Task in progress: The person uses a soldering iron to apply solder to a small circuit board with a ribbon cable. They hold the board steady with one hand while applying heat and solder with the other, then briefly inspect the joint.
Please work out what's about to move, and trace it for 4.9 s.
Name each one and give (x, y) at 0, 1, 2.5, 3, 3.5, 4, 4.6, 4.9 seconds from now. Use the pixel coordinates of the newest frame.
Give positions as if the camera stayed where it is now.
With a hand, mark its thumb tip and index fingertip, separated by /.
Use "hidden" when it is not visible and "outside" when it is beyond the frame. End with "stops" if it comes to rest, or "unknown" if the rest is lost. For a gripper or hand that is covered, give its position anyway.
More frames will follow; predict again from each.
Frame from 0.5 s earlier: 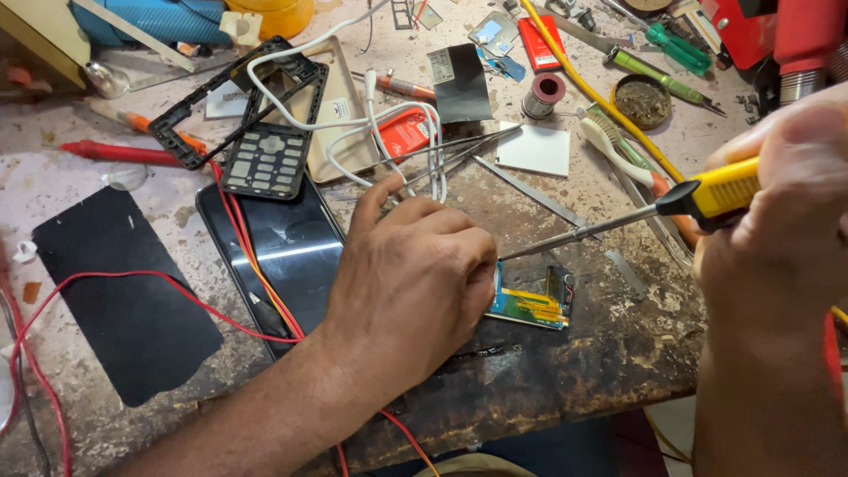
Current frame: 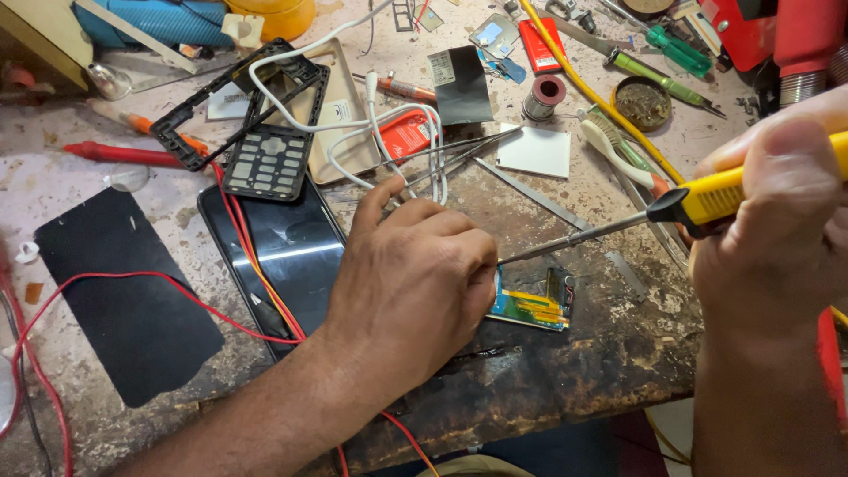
yellow soldering iron: (709, 197) (707, 206) (708, 209) (708, 209) (796, 197) (584, 204) (597, 212) (610, 236)
right hand: (676, 177)/(748, 167) (798, 171)/(733, 206) (674, 196)/(733, 186) (782, 176)/(731, 207) (794, 178)/(759, 173) (519, 288)/(559, 240) (535, 293)/(564, 240) (522, 346)/(584, 266)

